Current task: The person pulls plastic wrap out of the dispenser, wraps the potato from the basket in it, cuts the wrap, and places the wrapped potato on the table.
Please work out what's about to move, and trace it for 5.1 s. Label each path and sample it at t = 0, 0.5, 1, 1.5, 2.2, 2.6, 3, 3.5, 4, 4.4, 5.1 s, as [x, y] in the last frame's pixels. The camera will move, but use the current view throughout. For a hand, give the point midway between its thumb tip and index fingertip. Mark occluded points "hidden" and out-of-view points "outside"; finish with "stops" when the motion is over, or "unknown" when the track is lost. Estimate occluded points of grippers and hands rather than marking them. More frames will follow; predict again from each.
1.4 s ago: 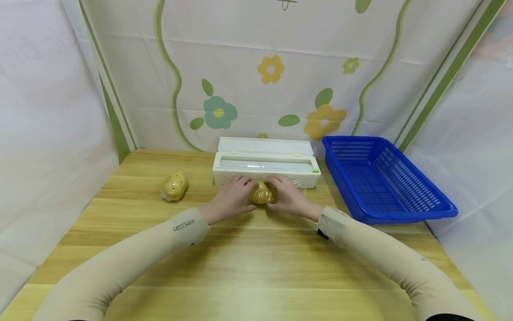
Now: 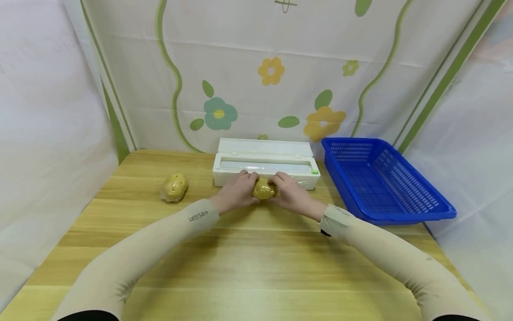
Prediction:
clear plastic wrap sheet: [265, 184] [266, 183] [265, 182] [266, 182] [274, 187] [278, 187] [285, 188] [288, 192] stops
left hand: [259, 191] [261, 189] [261, 189] [261, 190] [260, 193] [262, 192] [274, 187] [304, 170] [312, 169] [314, 170] [316, 173]
right hand: [269, 193] [270, 190] [269, 189] [269, 189] [292, 177] [315, 173] stops

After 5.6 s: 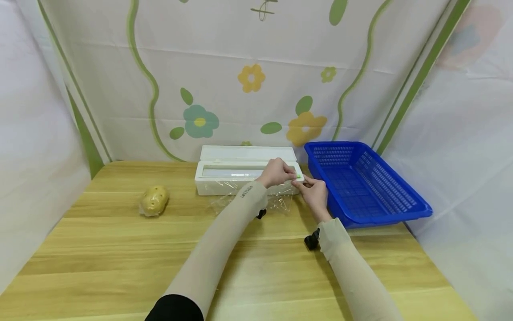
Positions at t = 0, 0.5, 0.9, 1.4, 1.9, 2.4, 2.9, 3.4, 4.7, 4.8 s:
green cutter slider: [299, 177] [298, 177] [297, 176] [288, 176] [256, 175] [256, 175] [256, 175] [233, 175] hidden hidden
left hand: [297, 178] [296, 177] [294, 177] [285, 177] [255, 177] [254, 176] [252, 177] [229, 177] [206, 180] [209, 179]

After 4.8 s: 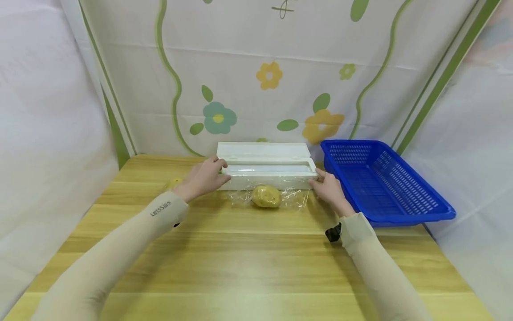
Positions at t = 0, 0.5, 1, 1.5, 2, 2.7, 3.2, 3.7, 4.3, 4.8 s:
yellow potato: [266, 197] [266, 197] [266, 197] [264, 207] [260, 217] [259, 217] [258, 217] [257, 215] [259, 216] [261, 218]
clear plastic wrap sheet: [268, 193] [269, 195] [268, 195] [266, 204] [262, 216] [260, 220] [260, 221] [259, 221] [264, 226] [262, 229]
left hand: [227, 174] [233, 174] [232, 180] [229, 191] [218, 207] [214, 226] [220, 221] [245, 223] [249, 216] [253, 212]
right hand: [313, 174] [311, 184] [310, 187] [309, 195] [308, 215] [300, 239] [297, 229] [266, 213] [265, 216] [272, 221]

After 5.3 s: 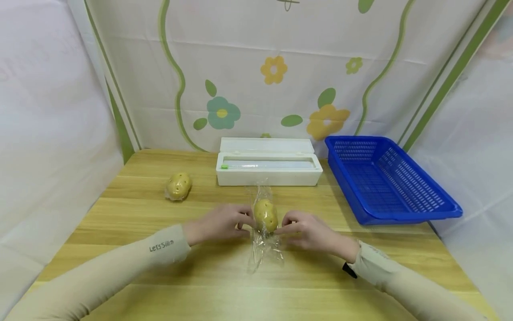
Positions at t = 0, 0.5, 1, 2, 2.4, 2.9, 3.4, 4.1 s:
clear plastic wrap sheet: [265, 226] [266, 226] [266, 224] [266, 210] stops
left hand: [253, 235] [255, 242] [263, 245] [262, 216] [262, 217] [262, 219] [263, 215] [255, 207]
right hand: [281, 241] [278, 245] [277, 232] [270, 217] [271, 216] [267, 209] stops

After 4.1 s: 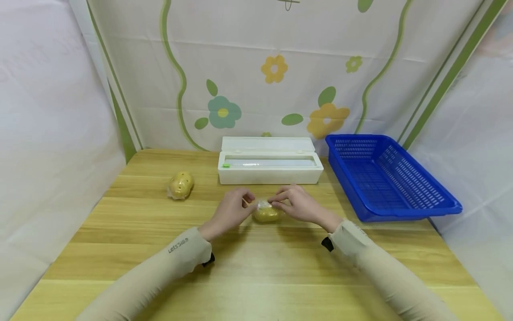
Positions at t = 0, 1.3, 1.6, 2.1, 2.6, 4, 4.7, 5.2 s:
clear plastic wrap sheet: [265, 210] [272, 226] [272, 226] [272, 226] [272, 226] [269, 209] [268, 213] [268, 214]
left hand: [257, 205] [255, 225] [260, 233] [266, 239] [267, 241] [267, 204] [267, 208] [268, 209]
right hand: [270, 205] [283, 214] [278, 217] [274, 217] [272, 216] [273, 209] [267, 207] [268, 210]

